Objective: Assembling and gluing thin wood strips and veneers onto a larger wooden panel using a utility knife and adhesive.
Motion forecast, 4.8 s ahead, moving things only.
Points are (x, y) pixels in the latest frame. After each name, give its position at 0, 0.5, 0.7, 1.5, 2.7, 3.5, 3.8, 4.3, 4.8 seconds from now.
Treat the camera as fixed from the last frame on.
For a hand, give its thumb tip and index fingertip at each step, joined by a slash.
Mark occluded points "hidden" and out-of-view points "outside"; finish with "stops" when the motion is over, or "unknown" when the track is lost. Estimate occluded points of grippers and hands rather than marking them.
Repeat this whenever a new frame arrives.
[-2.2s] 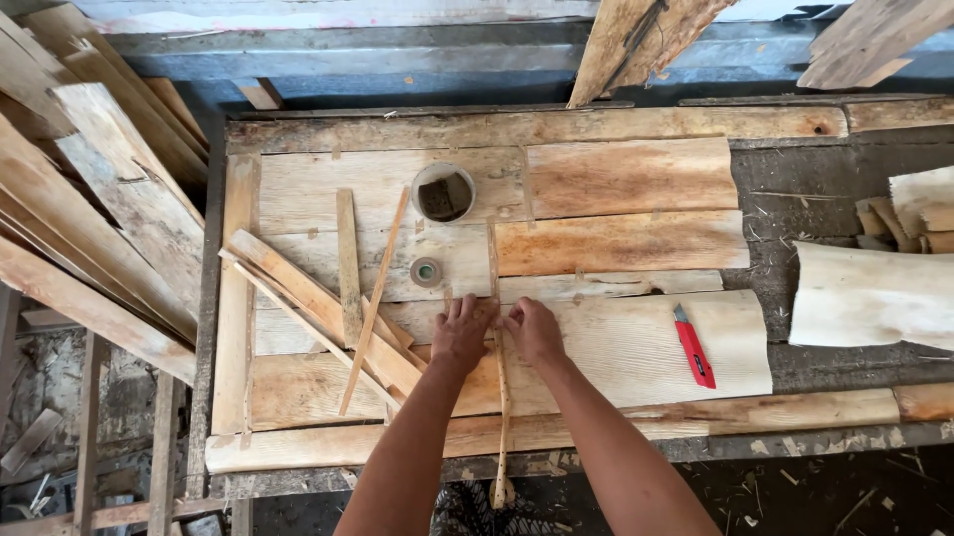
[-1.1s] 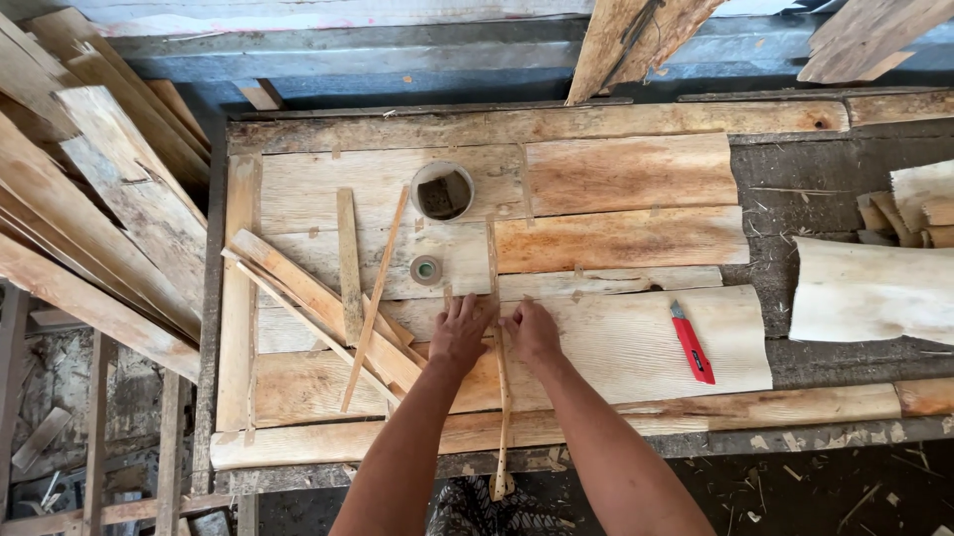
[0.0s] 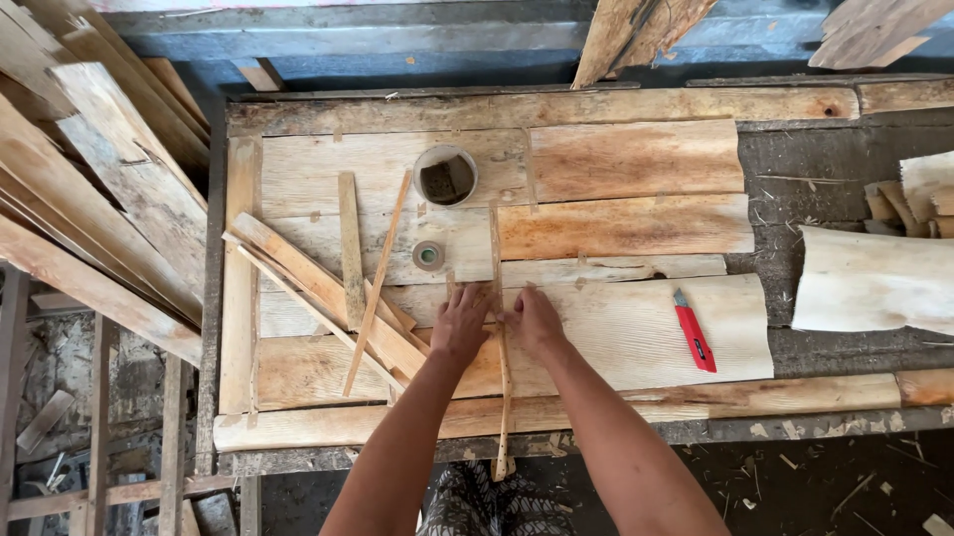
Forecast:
left hand: (487, 338)/(493, 294) (498, 381)/(484, 384) (506, 423)/(492, 424) (511, 434)/(508, 438) (484, 458)/(490, 454) (478, 367)/(489, 334) stops
right hand: (498, 315)/(519, 308) (501, 317)/(520, 309) (498, 319)/(517, 306) (497, 328)/(516, 311) (494, 330)/(515, 310) (510, 332)/(516, 312) stops

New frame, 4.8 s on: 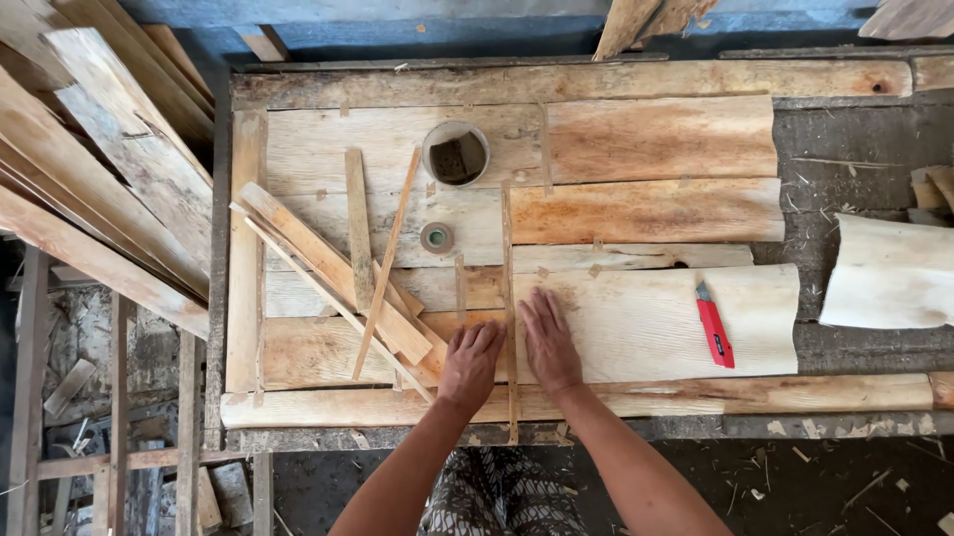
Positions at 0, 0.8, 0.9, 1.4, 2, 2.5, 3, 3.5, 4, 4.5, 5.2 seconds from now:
left hand: (487, 357)/(501, 322) (487, 361)/(501, 321) (485, 358)/(500, 322) (481, 360)/(505, 322) (483, 360)/(505, 324) (480, 366)/(513, 328) (492, 358)/(514, 316) (494, 355)/(512, 326) (513, 346)/(511, 327) (515, 356)/(511, 327) (520, 366)/(511, 326)
right hand: (531, 327)/(524, 300) (534, 331)/(506, 304) (536, 333)/(507, 304) (533, 329)/(504, 307) (537, 330)/(512, 302) (538, 327)/(524, 291) stops

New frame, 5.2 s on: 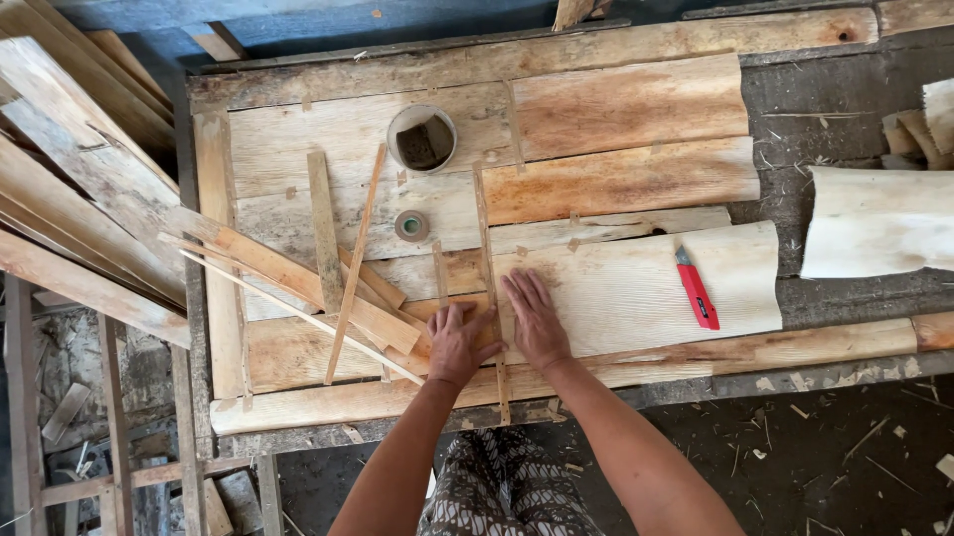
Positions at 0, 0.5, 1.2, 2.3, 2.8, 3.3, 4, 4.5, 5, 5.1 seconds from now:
left hand: (506, 348)/(494, 309) (505, 346)/(492, 306) (507, 348)/(493, 308) (509, 343)/(488, 305) (508, 342)/(487, 305) (509, 341)/(485, 304) (506, 342)/(489, 306) (502, 340)/(491, 309) (494, 332)/(492, 306) (494, 340)/(492, 313)
right hand: (522, 308)/(506, 275) (498, 322)/(506, 271) (497, 302)/(517, 301) (485, 289)/(524, 293) (482, 286)/(525, 283) (496, 312)/(517, 292) (499, 312)/(518, 275) (510, 326)/(521, 314) (513, 341)/(528, 332) (513, 339)/(528, 329)

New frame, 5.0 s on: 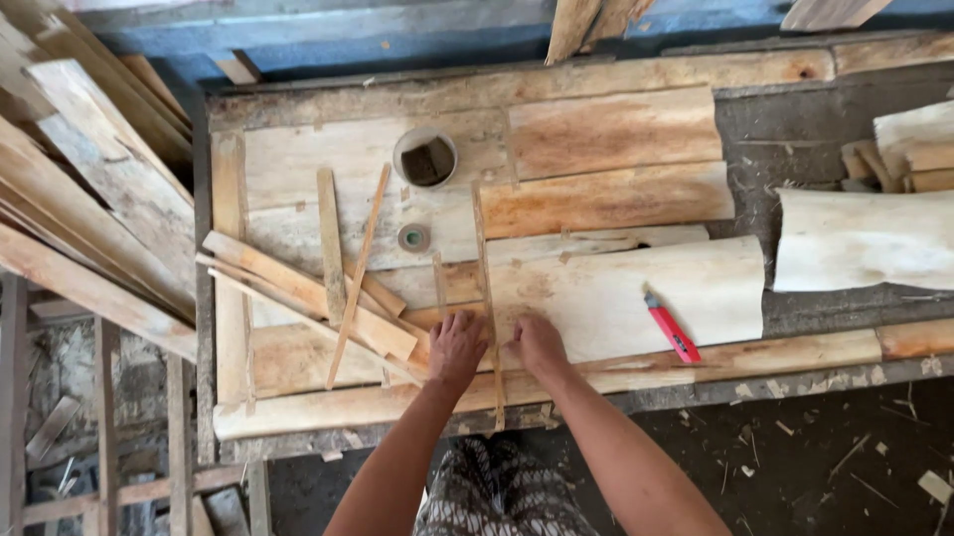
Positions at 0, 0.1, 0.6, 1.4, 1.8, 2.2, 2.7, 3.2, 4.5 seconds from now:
long brown paper tape strip: (495, 348) (495, 350) (493, 348) (494, 359) (493, 364) stops
left hand: (488, 341)/(486, 316) (488, 349)/(486, 323) (483, 343)/(485, 322) (491, 387)/(485, 392) (496, 407)/(491, 413) (503, 404)/(503, 414) (499, 407)/(498, 418) (500, 410)/(498, 422) (504, 406)/(500, 414)
right hand: (506, 351)/(520, 342) (506, 349)/(521, 340) (501, 328)/(515, 333) (486, 332)/(518, 334) (483, 333)/(521, 324) (482, 334)/(519, 330) (483, 352)/(514, 337) (487, 363)/(520, 326) (493, 386)/(517, 325)

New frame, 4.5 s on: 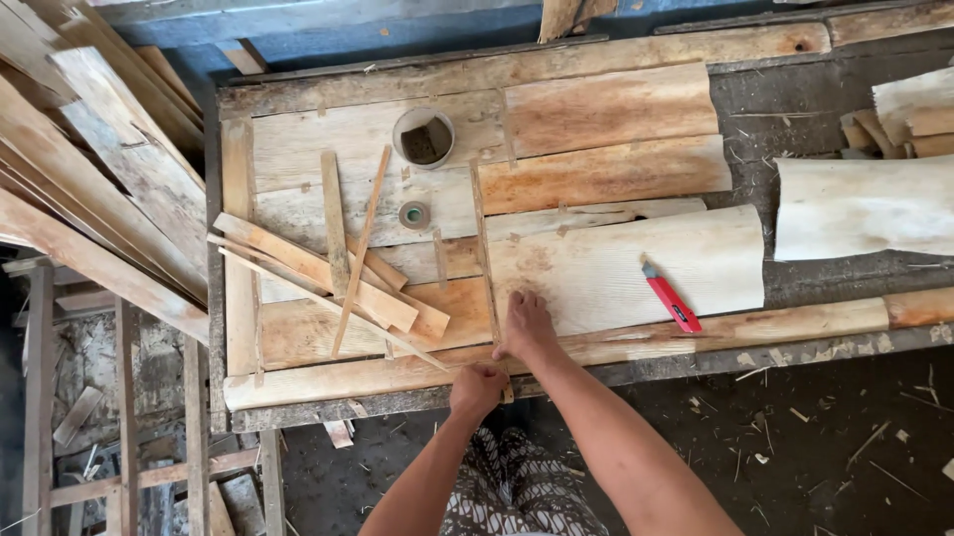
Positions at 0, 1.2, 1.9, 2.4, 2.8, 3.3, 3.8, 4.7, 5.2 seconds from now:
long brown paper tape strip: (496, 337) (484, 346) (493, 339) (496, 333) (491, 326) (493, 332) (493, 332) (488, 349) (496, 364)
left hand: (505, 375)/(501, 383) (466, 345)/(464, 359) (485, 326)/(488, 331) (486, 300)/(480, 301) (480, 294)/(469, 292) (472, 292)/(476, 296) (470, 289)/(483, 303) (478, 305)/(481, 310) (466, 309)/(489, 332)
right hand: (493, 355)/(517, 295) (498, 347)/(512, 291) (494, 333)/(516, 302) (494, 289)/(510, 289) (484, 300)/(516, 279) (481, 297)/(520, 280) (479, 297)/(519, 288) (498, 307)/(501, 315) (497, 338)/(502, 335)

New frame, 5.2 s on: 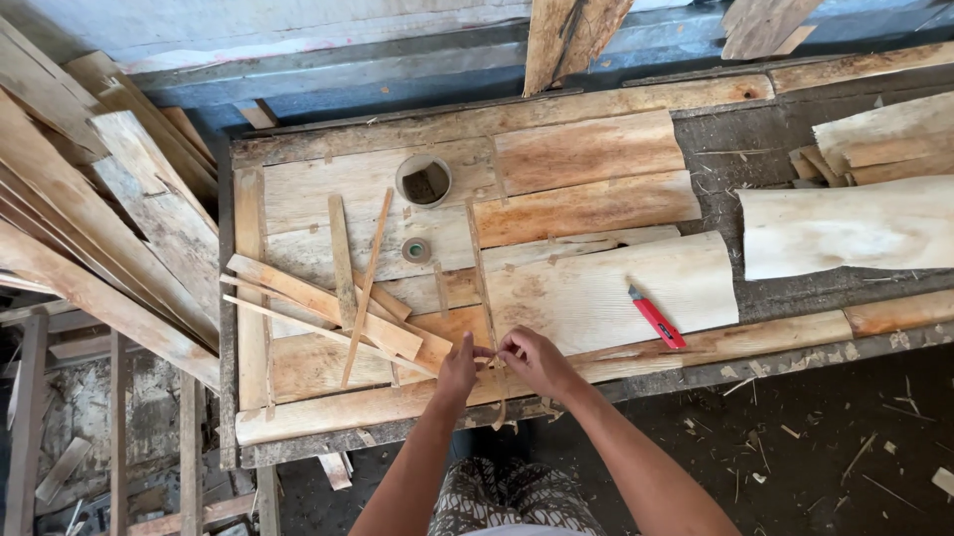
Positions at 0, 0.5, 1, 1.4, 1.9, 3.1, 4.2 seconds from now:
long brown paper tape strip: (499, 384) (497, 383) (507, 355) (511, 362) (498, 359) stops
left hand: (468, 334)/(491, 356) (460, 339)/(473, 347) (520, 394)/(517, 388) (511, 406)/(515, 408) (510, 406)/(510, 411) (510, 404)/(510, 411) (501, 398)/(508, 411)
right hand: (500, 356)/(504, 354) (508, 356)/(514, 355) (525, 317)/(530, 317) (518, 296)/(523, 295) (490, 305)/(495, 307) (486, 306)/(493, 305) (482, 308)/(497, 293)

